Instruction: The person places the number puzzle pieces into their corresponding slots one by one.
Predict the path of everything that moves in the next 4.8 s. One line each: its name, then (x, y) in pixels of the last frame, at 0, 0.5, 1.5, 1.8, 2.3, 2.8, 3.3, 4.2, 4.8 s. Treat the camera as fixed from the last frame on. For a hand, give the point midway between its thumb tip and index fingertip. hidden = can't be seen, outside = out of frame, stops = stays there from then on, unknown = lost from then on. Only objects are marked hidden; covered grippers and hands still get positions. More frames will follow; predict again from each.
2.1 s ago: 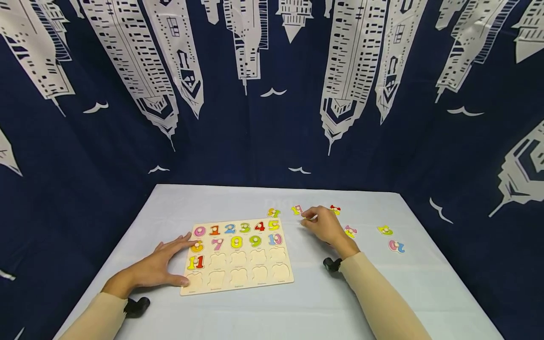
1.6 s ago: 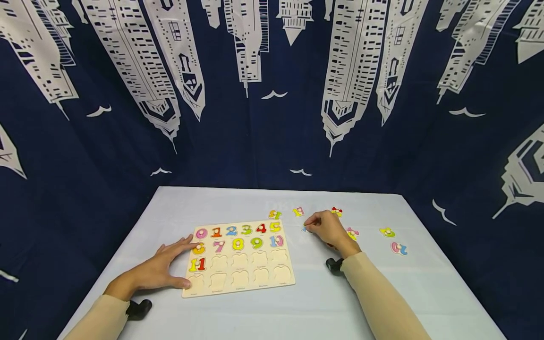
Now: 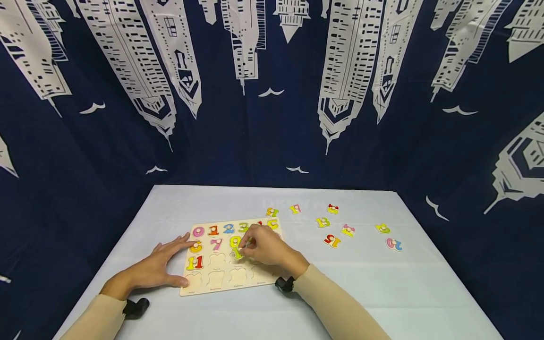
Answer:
green and blue number 12 piece: (239, 254) (216, 263) stops
yellow and green number 13 piece: (323, 222) (323, 222) (323, 222) (323, 222) (323, 222) (323, 222) (323, 222) (314, 231) (278, 236)
right hand: (247, 251) (225, 261) (223, 262) (225, 261) (261, 244) (313, 231) (329, 224) (321, 230) (287, 236)

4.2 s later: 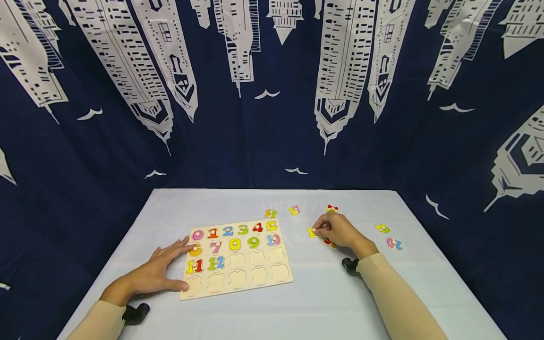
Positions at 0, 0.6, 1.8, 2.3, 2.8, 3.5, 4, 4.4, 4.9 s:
yellow and green number 13 piece: (314, 232) (277, 238) (235, 261) stops
pink and yellow number 14 piece: (347, 230) (347, 230) (347, 230) (347, 230) (347, 230) (347, 230) (331, 231) (285, 245) (256, 261)
right hand: (321, 231) (286, 238) (244, 259) (274, 243) (328, 228) (351, 229) (335, 228) (292, 244) (262, 259)

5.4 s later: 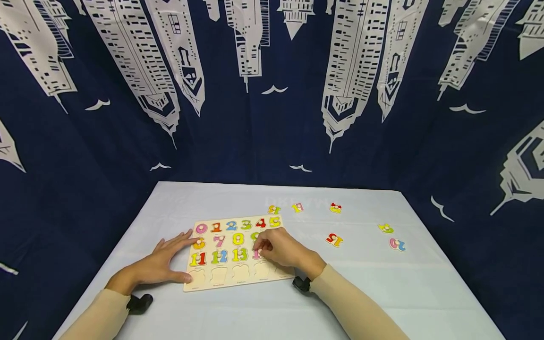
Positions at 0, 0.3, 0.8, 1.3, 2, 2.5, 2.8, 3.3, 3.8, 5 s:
yellow and red number 15 piece: (335, 240) (335, 240) (335, 240) (335, 240) (333, 240) (325, 241) (311, 241) (284, 244) (278, 250) (280, 250)
right hand: (264, 251) (275, 247) (324, 233) (339, 240) (339, 239) (332, 240) (319, 241) (292, 244) (287, 250) (342, 240)

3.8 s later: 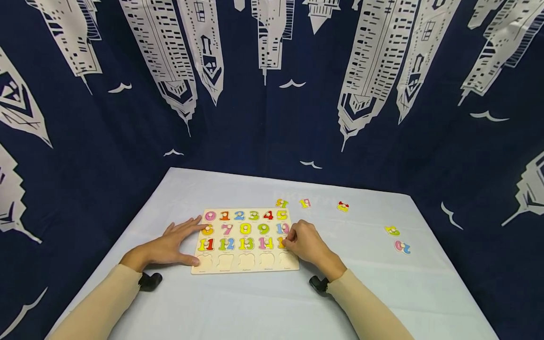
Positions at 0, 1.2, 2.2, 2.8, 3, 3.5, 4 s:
right hand: (293, 244) (348, 239) (420, 253) (387, 239) (355, 227) (301, 206) (286, 203)

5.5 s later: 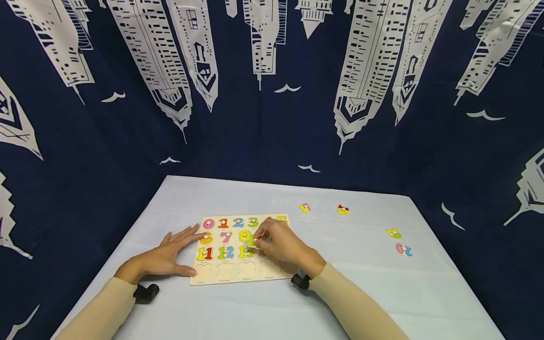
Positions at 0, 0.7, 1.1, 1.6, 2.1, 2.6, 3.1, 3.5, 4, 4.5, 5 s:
green and orange number 16 piece: (252, 242) (205, 273) (211, 270) (204, 270) stops
yellow and pink number 17 piece: (304, 208) (304, 208) (304, 208) (304, 208) (304, 208) (304, 208) (305, 209) (305, 209) (305, 218) (285, 223) (241, 262)
right hand: (261, 242) (212, 272) (216, 269) (209, 268) (209, 270) (233, 252) (301, 205) (312, 209) (312, 217) (292, 223) (248, 260)

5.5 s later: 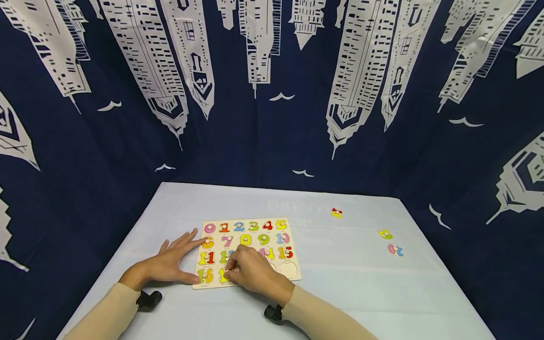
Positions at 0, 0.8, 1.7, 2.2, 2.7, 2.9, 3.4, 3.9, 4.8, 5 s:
red and yellow number 18 piece: (337, 212) (337, 212) (337, 212) (337, 212) (337, 212) (336, 215) (330, 221) (325, 225) (273, 253) (261, 265)
right hand: (233, 274) (232, 274) (238, 268) (291, 226) (332, 212) (335, 216) (335, 222) (330, 223) (280, 253) (268, 265)

